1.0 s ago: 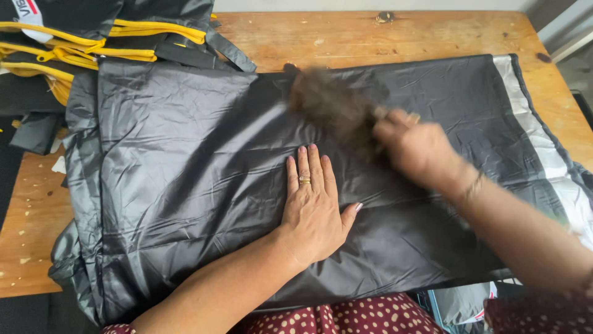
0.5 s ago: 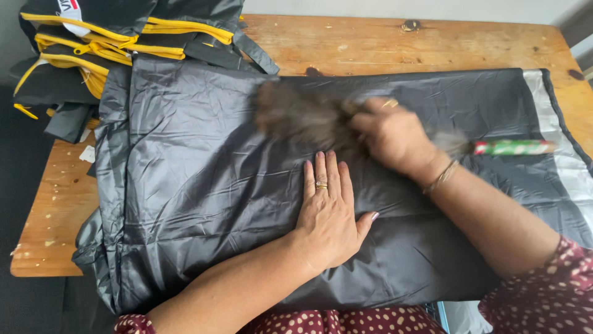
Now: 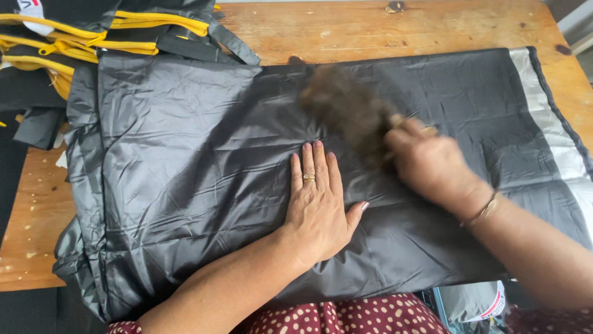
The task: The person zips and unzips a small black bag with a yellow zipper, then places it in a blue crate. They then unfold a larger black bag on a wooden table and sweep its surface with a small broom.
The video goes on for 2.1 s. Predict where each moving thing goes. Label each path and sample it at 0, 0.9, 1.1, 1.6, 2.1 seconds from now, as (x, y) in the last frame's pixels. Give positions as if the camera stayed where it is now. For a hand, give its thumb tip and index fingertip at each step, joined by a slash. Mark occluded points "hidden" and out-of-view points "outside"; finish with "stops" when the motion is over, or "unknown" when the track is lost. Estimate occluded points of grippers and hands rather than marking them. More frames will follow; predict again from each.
brown feather duster with green handle: (371, 132) (438, 148) (374, 240) (327, 276) (445, 187)
left hand: (365, 206)/(330, 159) (343, 154)/(312, 133) (301, 122)/(298, 112) (299, 126)/(306, 119) (316, 135)/(301, 164)
right hand: (403, 148)/(397, 142) (452, 170)/(454, 167) (397, 243)/(390, 244) (336, 278)/(337, 281) (456, 203)/(451, 200)

